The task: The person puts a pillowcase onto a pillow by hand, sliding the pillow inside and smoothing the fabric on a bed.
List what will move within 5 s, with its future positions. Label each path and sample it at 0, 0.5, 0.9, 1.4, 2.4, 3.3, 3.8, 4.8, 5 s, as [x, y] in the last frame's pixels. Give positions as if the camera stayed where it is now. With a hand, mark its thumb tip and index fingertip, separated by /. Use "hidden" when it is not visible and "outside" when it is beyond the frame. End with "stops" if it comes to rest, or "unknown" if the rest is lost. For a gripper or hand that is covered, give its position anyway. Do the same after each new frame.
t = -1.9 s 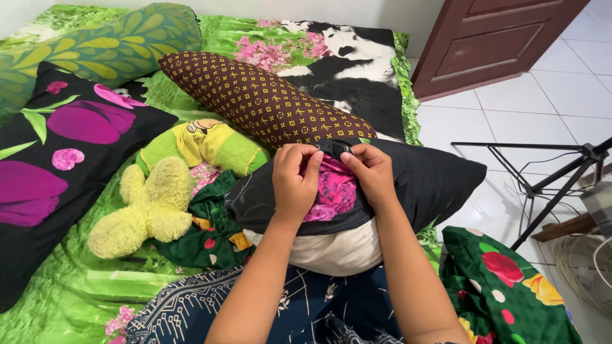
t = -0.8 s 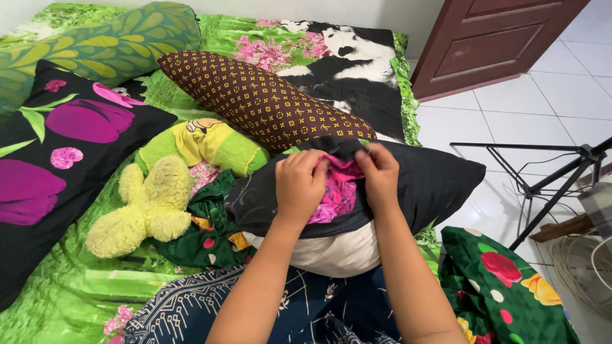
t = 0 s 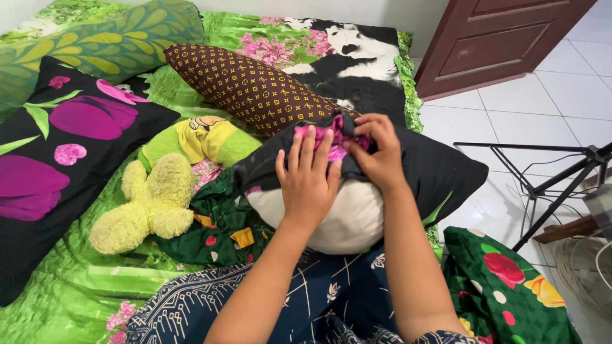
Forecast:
black floral pillowcase: [382, 174] [375, 166] [373, 148] [375, 150] [376, 147] [377, 145] [379, 146] stops
white pillow: [330, 215] [332, 194] [333, 171] [330, 167] [331, 150] [334, 135] [334, 135] [332, 130] [332, 129]
left hand: [339, 163]/[328, 133] [358, 161]/[346, 128] [357, 126]/[342, 88] [358, 136]/[345, 102] [341, 148]/[333, 117] [347, 181]/[347, 174] [364, 182]/[354, 174] [351, 168]/[346, 168] [349, 169]/[342, 165]
right hand: [345, 146]/[359, 135] [372, 119]/[382, 105] [371, 139]/[372, 100] [371, 128]/[378, 102] [351, 147]/[365, 118] [365, 135]/[383, 107] [364, 136]/[381, 109] [370, 173]/[379, 163] [364, 164]/[373, 161]

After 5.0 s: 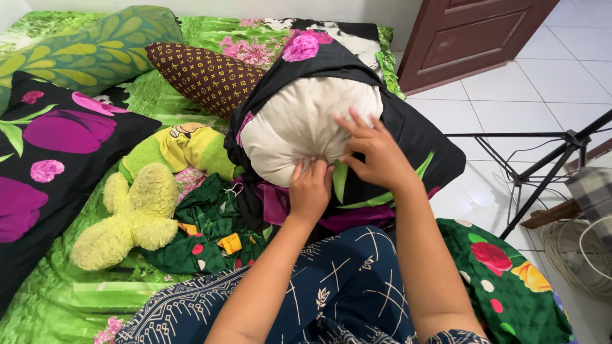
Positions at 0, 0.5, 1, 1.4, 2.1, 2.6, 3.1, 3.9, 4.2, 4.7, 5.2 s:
white pillow: [311, 129] [306, 131] [305, 135] [304, 135] [304, 137] [304, 135] [306, 139] [309, 142] [309, 144] [305, 151] [307, 158]
left hand: [332, 167]/[324, 164] [324, 164]/[321, 163] [325, 167]/[320, 165] [324, 168]/[319, 163] [323, 170]/[313, 143] [323, 174]/[314, 147] [303, 150]/[299, 128] [303, 135]/[307, 118] [303, 121]/[303, 104] [299, 115]/[296, 110] [309, 129]/[305, 129]
right hand: [344, 162]/[353, 159] [334, 147]/[334, 142] [332, 145]/[335, 145] [331, 143]/[335, 143] [331, 145]/[335, 146] [323, 137]/[319, 112] [327, 134]/[327, 126] [324, 130]/[321, 110] [321, 135]/[317, 119] [317, 142]/[314, 128] [322, 140]/[341, 118]

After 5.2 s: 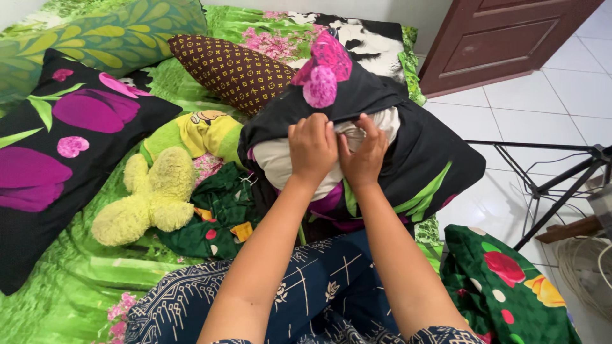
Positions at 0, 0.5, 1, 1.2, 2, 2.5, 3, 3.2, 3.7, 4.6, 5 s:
white pillow: [327, 153] [330, 160] [327, 162] [326, 164] [335, 170] [329, 171] [331, 170] [333, 171] [337, 178] [331, 177] [329, 179]
left hand: [331, 124]/[327, 124] [341, 136]/[340, 121] [327, 131]/[334, 119] [320, 127]/[325, 112] [332, 122]/[325, 88] [314, 98]/[316, 97] [317, 118]/[324, 98] [329, 124]/[334, 107] [343, 135]/[343, 111] [318, 92]/[320, 90] [321, 103]/[323, 104]
right hand: [342, 136]/[364, 116] [351, 136]/[360, 118] [345, 137]/[353, 124] [338, 142]/[350, 123] [366, 126]/[354, 104] [341, 134]/[341, 116] [350, 114]/[349, 89] [357, 101]/[357, 81] [364, 113]/[363, 95] [350, 129]/[343, 110] [347, 125]/[349, 120]

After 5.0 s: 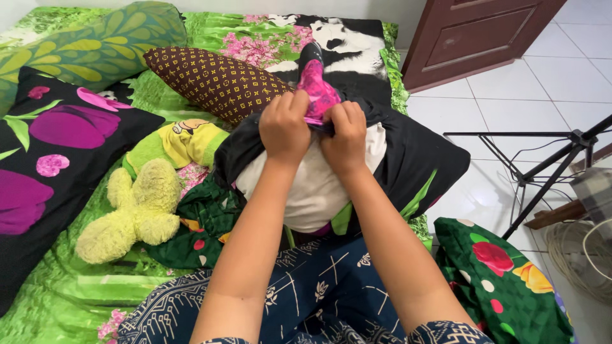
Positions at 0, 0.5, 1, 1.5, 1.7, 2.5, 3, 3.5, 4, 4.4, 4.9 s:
black floral pillowcase: [354, 141] [352, 144] [350, 146] [347, 148] [349, 151] [351, 155] [351, 157] [352, 159] [351, 160] [348, 155] [350, 148]
white pillow: [314, 180] [318, 185] [322, 190] [307, 179] [302, 176] [298, 181] [297, 185] [296, 187] [297, 187] [297, 183] [317, 187]
left hand: [300, 104]/[302, 105] [306, 117]/[311, 116] [324, 135]/[322, 136] [282, 132]/[298, 104] [272, 134]/[284, 103] [261, 142]/[270, 108] [260, 143]/[270, 111] [260, 145]/[269, 113] [258, 145]/[268, 114] [263, 137]/[265, 125] [317, 123]/[316, 114]
right hand: [328, 124]/[329, 119] [331, 125]/[336, 117] [346, 111]/[353, 111] [348, 119]/[350, 100] [354, 120]/[348, 106] [358, 131]/[360, 119] [358, 134]/[361, 125] [355, 131]/[361, 130] [357, 136]/[358, 133] [330, 142]/[341, 116] [327, 115]/[324, 88]

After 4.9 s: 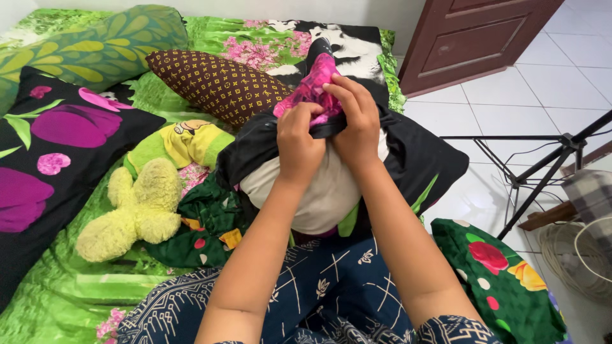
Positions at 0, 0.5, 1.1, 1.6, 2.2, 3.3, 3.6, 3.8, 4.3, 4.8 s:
black floral pillowcase: [352, 145] [350, 142] [354, 134] [357, 119] stops
white pillow: [320, 183] [328, 187] [335, 178] [352, 161] [361, 162] stops
left hand: [321, 121]/[320, 112] [350, 129]/[347, 123] [352, 132]/[363, 118] [341, 123]/[344, 102] [352, 142]/[356, 125] [338, 147]/[344, 120] [339, 148]/[341, 123] stops
right hand: [330, 113]/[328, 86] [349, 107]/[359, 90] [373, 96]/[382, 81] [389, 95]/[387, 78] [359, 111]/[357, 102] [350, 130]/[341, 108] [353, 126]/[340, 114] stops

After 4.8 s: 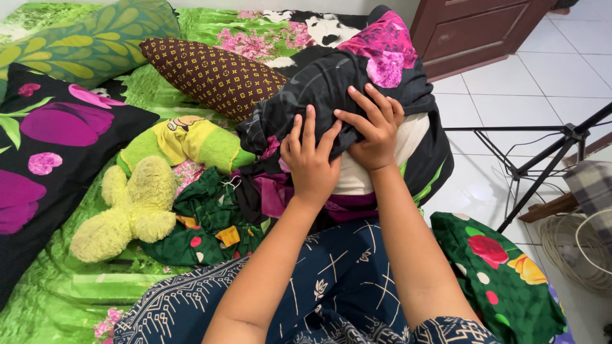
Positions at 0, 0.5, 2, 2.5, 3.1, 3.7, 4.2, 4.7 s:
black floral pillowcase: [349, 120] [349, 120] [349, 121] [349, 122] [353, 114] [361, 106] [359, 91] [343, 127]
white pillow: [356, 161] [355, 161] [355, 163] [354, 163] [359, 156] [383, 138] [394, 116] [366, 78]
left hand: [338, 150]/[339, 124] [338, 151]/[337, 125] [339, 151]/[335, 131] [340, 153]/[334, 131] [338, 155]/[299, 126] [326, 148]/[336, 123] [354, 128]/[340, 97] [310, 118]/[285, 83]
right hand: [346, 122]/[338, 114] [346, 121]/[338, 113] [340, 124]/[337, 115] [342, 124]/[338, 115] [363, 122]/[343, 108] [333, 156]/[339, 104] [364, 102]/[363, 78] [404, 41]/outside

